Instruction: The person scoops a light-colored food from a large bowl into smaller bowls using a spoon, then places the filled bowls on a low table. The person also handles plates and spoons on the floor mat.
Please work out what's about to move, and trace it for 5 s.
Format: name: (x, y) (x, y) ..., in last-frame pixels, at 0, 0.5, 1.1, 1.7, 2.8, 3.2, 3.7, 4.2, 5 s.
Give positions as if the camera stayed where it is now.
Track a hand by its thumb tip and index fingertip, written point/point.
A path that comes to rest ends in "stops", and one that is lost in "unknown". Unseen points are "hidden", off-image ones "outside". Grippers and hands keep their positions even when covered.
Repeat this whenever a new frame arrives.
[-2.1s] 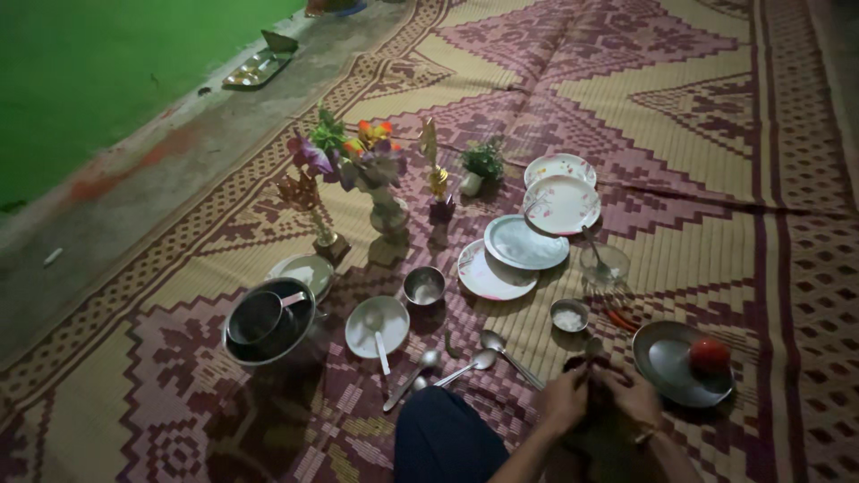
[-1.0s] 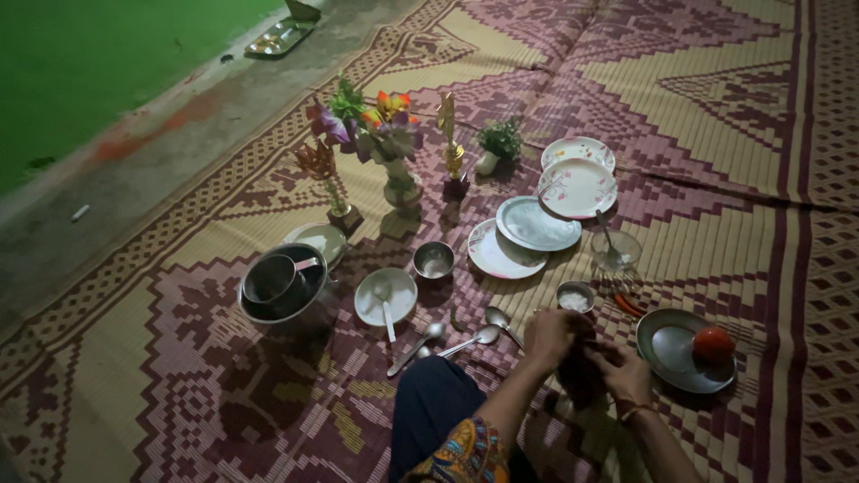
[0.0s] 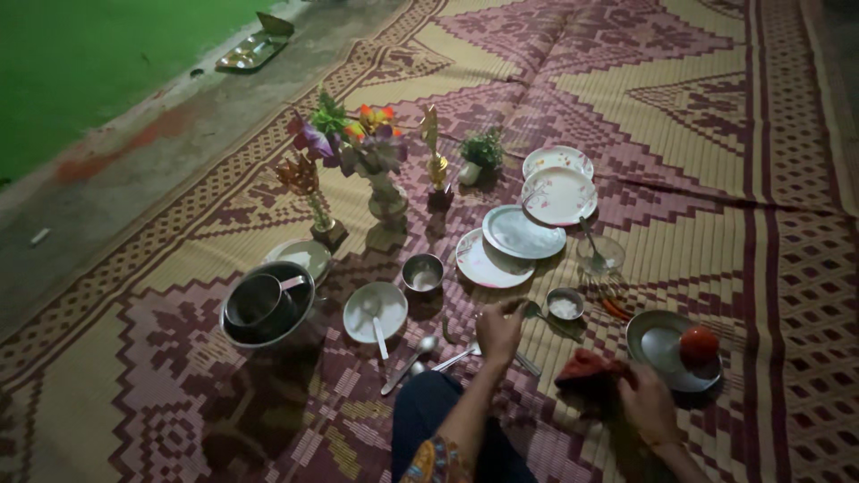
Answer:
small steel spoon: (548, 322) (559, 323) (597, 284) (596, 272) (604, 261) (659, 227) hidden hidden hidden
small steel bowl of white powder: (565, 305) (565, 305) (565, 305) (579, 293) (582, 275) (631, 238) outside hidden hidden
left hand: (527, 301)/(523, 298) (533, 310)/(533, 309) (556, 306)/(552, 296) (570, 318)/(563, 293) (574, 292)/(567, 281) (616, 261)/(609, 244) outside outside unknown
right hand: (611, 364)/(608, 344) (571, 340)/(577, 322) (619, 290)/(619, 291) (615, 285)/(613, 284) (593, 304)/(599, 291) (646, 272)/(657, 259) outside unknown

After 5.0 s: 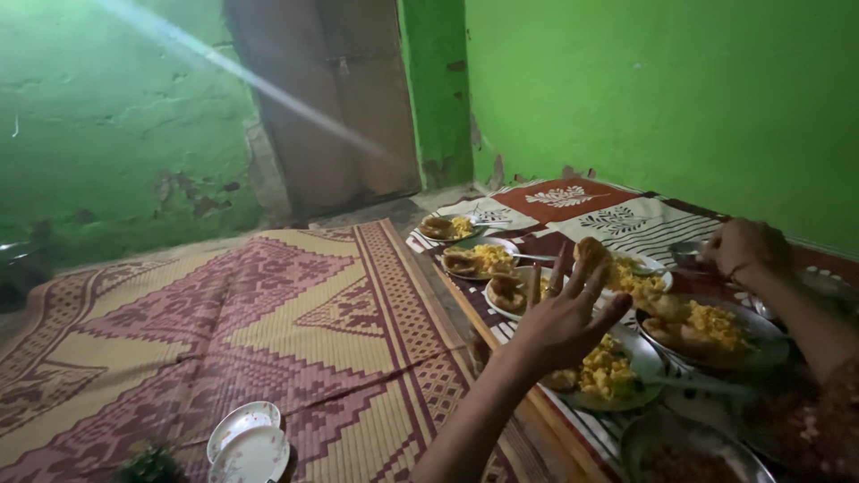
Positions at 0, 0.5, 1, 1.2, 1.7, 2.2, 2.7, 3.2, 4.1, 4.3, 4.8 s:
left hand: (624, 303)/(604, 256) (627, 311)/(607, 262) (603, 303)/(576, 245) (556, 298)/(518, 239) (348, 356)/(313, 310) outside outside outside outside outside outside
right hand: (699, 257)/(710, 254) (715, 258)/(715, 259) (656, 226)/(651, 217) (568, 235)/(569, 217) (360, 329)/(344, 290) (268, 479)/(264, 452) outside outside outside outside outside

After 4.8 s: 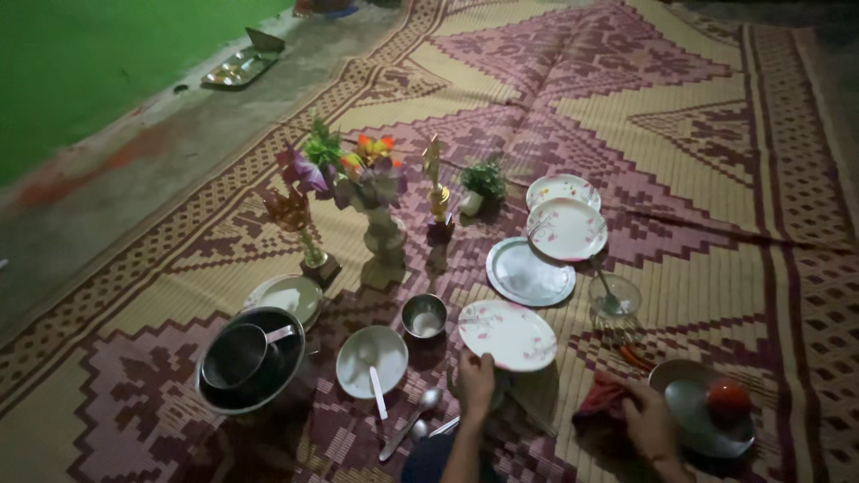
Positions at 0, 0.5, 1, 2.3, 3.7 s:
red cloth: (603, 401) (547, 409) (553, 363) (619, 423) (657, 435)
white plate with pink flowers: (507, 335) (564, 385) (584, 391) (570, 398) (586, 405)
left hand: (487, 355)/(481, 356) (520, 393)/(516, 394) (541, 408)/(534, 383) (519, 385)/(516, 388) (526, 384)/(539, 376)
right hand: (620, 394)/(610, 370) (557, 444)/(539, 401) (550, 390)/(542, 352) (640, 456)/(617, 414) (663, 432)/(649, 404)

